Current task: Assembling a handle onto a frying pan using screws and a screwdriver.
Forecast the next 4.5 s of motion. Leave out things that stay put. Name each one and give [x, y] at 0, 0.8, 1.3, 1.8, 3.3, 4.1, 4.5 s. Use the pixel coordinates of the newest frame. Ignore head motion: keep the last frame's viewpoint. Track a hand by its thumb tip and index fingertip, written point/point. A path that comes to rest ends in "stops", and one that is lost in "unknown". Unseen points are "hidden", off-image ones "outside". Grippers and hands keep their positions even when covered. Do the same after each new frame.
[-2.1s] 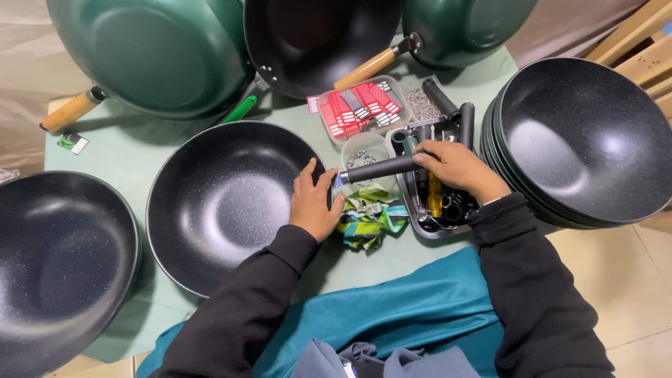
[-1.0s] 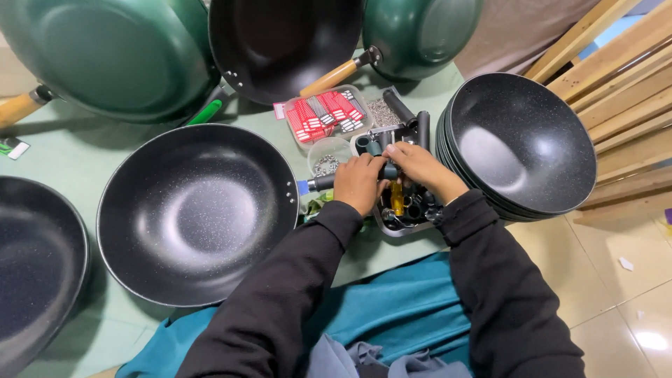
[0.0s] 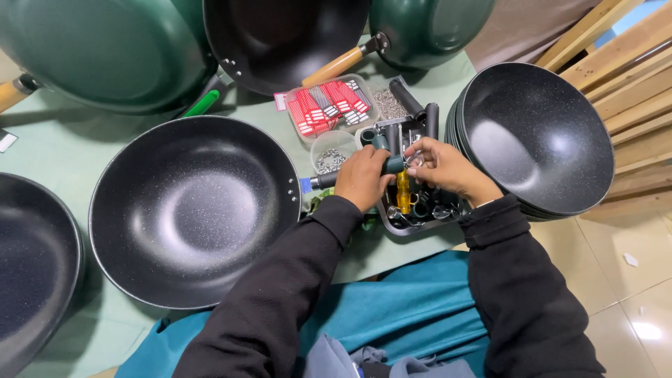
right hand: [410, 173]/[408, 154] [414, 158]/[412, 163] [410, 172]/[408, 159] [414, 157]/[408, 151] [412, 161]/[407, 162] [411, 160]/[408, 165] [410, 171]/[409, 158]

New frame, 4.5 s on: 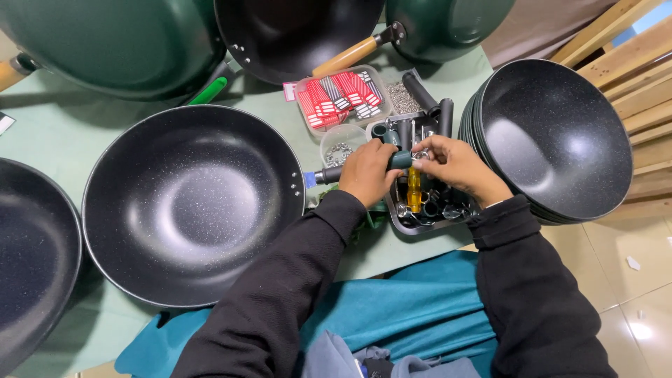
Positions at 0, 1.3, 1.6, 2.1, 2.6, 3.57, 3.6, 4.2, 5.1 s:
right hand: [418, 165]/[418, 152] [420, 153]/[418, 152] [421, 165]/[418, 149] [420, 151]/[417, 147] [420, 156]/[417, 163] [421, 149]/[415, 149] [421, 149]/[415, 148] [416, 167]/[410, 146] [422, 155]/[420, 165]

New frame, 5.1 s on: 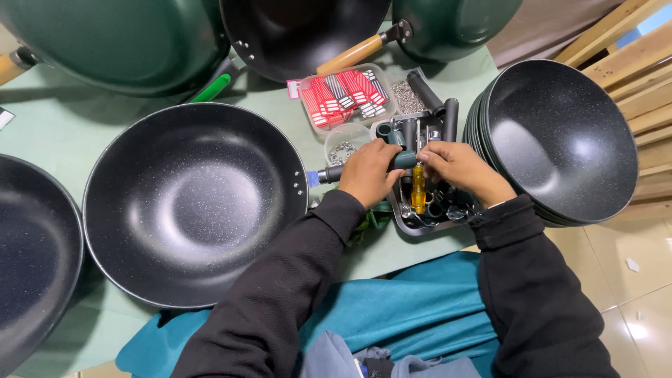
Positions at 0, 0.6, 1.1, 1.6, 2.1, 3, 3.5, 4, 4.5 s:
right hand: [424, 154]/[421, 165] [420, 174]/[417, 153] [422, 155]/[419, 155] [422, 160]/[416, 151] [423, 150]/[420, 159] [425, 149]/[419, 148] [423, 152]/[421, 151] [425, 163]/[421, 158] [422, 154]/[417, 153]

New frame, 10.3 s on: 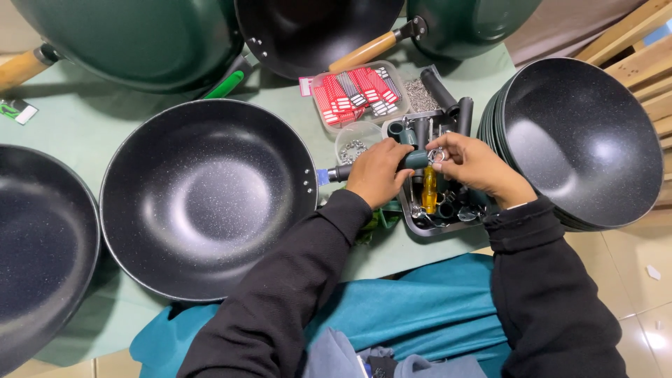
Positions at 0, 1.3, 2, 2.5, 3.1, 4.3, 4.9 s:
metal ring-head screw: [438, 156] [432, 158] [431, 154] [428, 152] stops
left hand: [410, 171]/[408, 148] [409, 172]/[407, 148] [404, 171]/[404, 147] [391, 172]/[385, 149] [345, 174]/[345, 156] [329, 179]/[335, 160] [331, 178]/[328, 160]
right hand: [436, 167]/[429, 149] [437, 154]/[432, 165] [432, 161]/[425, 148] [431, 155]/[425, 152] [428, 147]/[425, 150] [426, 149]/[420, 143] [427, 150]/[425, 164]

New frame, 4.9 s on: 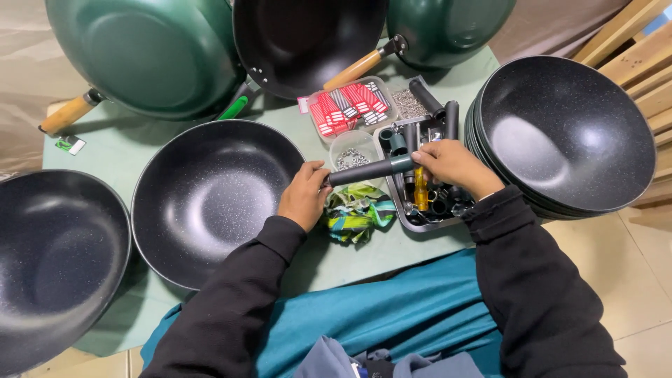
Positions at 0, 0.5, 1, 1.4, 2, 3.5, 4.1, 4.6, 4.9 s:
right hand: [419, 156]/[419, 170] [420, 151]/[413, 148] [417, 155]/[413, 162] [415, 162]/[410, 148] [417, 161]/[416, 172] [417, 152]/[412, 150] [416, 168]/[411, 147] [417, 162]/[410, 141] [414, 153]/[414, 150]

